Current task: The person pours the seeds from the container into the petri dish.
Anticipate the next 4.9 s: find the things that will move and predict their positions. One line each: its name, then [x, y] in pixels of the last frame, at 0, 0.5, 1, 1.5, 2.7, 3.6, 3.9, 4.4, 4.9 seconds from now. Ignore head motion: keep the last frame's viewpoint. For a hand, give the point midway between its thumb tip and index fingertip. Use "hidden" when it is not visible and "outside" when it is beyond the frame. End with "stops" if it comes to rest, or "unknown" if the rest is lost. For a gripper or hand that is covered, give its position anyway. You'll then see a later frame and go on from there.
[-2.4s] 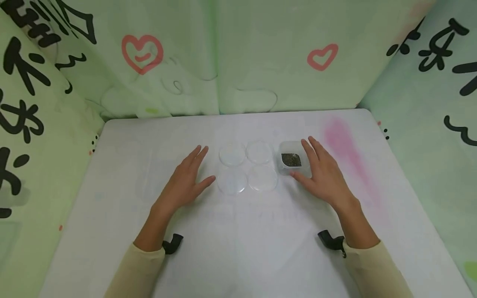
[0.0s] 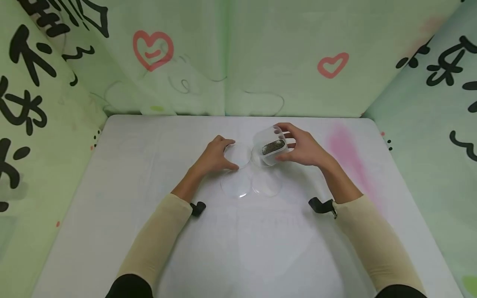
clear square plastic container: [271, 145] [262, 144] [257, 146] [254, 146] [251, 147] stops
right hand: [281, 142] [270, 139] [265, 141] [260, 141] [257, 141] [254, 142] stops

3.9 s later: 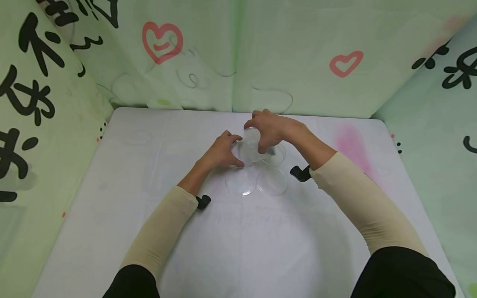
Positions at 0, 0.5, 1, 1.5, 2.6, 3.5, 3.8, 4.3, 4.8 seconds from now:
clear square plastic container: [256, 145] [255, 145] [255, 146] [255, 146] [258, 145] [291, 151] [305, 157] [311, 162] [312, 162]
right hand: [259, 140] [259, 140] [259, 140] [258, 140] [261, 141] [301, 149] [315, 155] [321, 162] [321, 160]

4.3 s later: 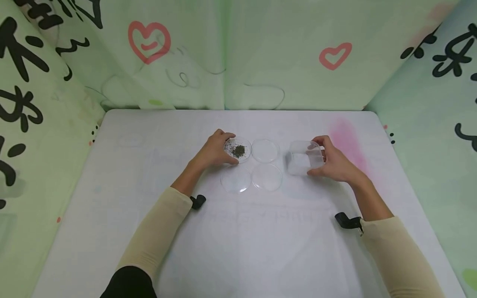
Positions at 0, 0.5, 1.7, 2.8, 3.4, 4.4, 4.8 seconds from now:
clear petri dish lid: [235, 178] [235, 178] [235, 178] [237, 177] [234, 177] [238, 152] [240, 149]
left hand: [243, 149] [243, 149] [241, 149] [246, 179] [243, 179] [246, 151] [248, 151]
right hand: [315, 157] [314, 155] [247, 148] stops

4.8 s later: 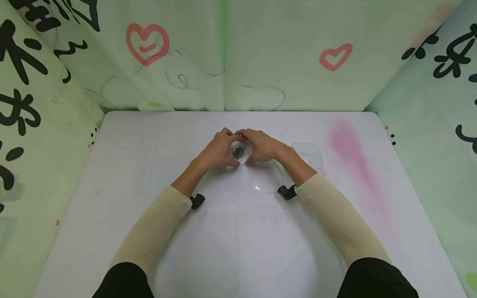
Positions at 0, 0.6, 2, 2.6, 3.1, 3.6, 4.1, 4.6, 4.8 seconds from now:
clear square plastic container: [306, 156] [306, 156] [306, 156] [306, 156] [306, 156] [305, 152] [297, 146] [291, 146] [291, 146]
left hand: [248, 153] [248, 154] [249, 152] [270, 148] [277, 151] stops
right hand: [247, 149] [250, 147] [258, 145] [296, 145] [316, 158] [315, 152] [308, 144] [302, 143] [301, 142]

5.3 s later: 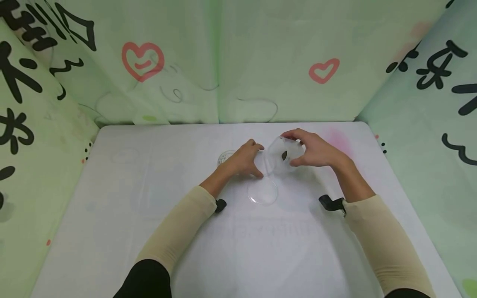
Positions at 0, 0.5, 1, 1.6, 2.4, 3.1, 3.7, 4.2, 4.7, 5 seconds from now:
clear square plastic container: [284, 154] [283, 154] [280, 154] [278, 154] [276, 154] stops
right hand: [291, 149] [288, 150] [283, 150] [281, 150] [279, 150] stops

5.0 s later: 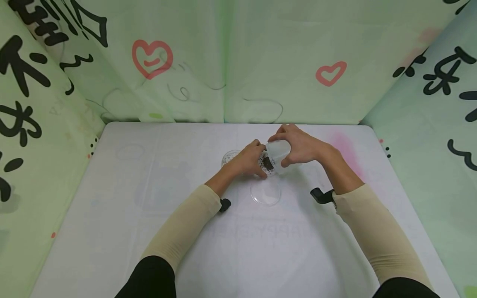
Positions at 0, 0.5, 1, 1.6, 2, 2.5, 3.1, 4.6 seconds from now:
clear square plastic container: [279, 154] [279, 154] [290, 154] [307, 159] stops
clear petri dish lid: [266, 191] [266, 191] [266, 191] [266, 191] [266, 191] [266, 191] [265, 191] [272, 159]
right hand: [282, 152] [282, 152] [297, 151] [318, 158] [320, 160] [307, 155] [272, 193] [279, 161]

